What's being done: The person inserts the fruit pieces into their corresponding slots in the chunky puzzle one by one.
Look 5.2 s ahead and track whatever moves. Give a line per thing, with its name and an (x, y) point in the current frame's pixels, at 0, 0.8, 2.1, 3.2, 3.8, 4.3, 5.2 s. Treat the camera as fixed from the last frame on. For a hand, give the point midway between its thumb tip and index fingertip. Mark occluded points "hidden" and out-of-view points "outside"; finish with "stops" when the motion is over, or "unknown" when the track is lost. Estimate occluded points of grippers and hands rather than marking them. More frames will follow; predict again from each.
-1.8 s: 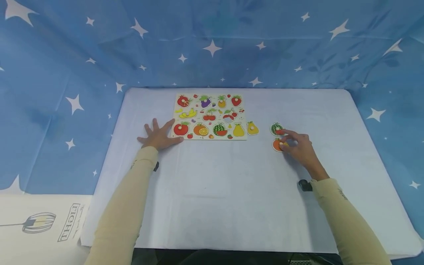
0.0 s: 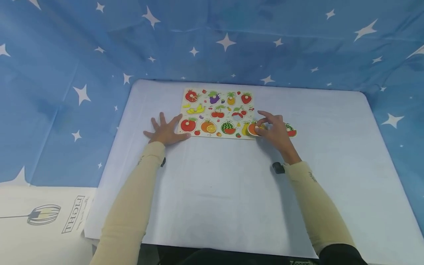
orange fruit puzzle piece: (254, 129) (221, 126) (208, 126) stops
right hand: (261, 120) (224, 117) (208, 117) (260, 111) (290, 119) (294, 124) (294, 123)

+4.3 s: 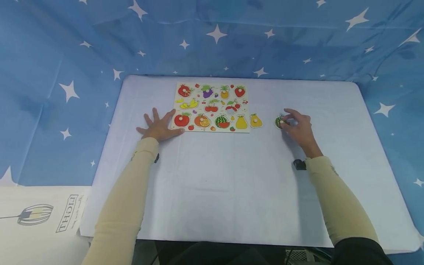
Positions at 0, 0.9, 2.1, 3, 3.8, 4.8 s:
watermelon puzzle piece: (282, 122) (281, 122) (256, 115) (222, 121) stops
right hand: (287, 117) (288, 116) (261, 107) (224, 115) (222, 116) (261, 111)

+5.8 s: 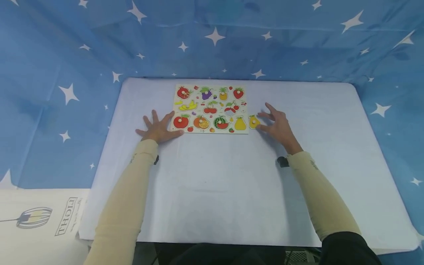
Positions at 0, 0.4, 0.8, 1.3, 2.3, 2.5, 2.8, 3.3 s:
yellow pear puzzle piece: (254, 122) (254, 122) (254, 123) (254, 122) (239, 124) stops
right hand: (262, 116) (258, 118) (256, 119) (259, 115) (242, 116) stops

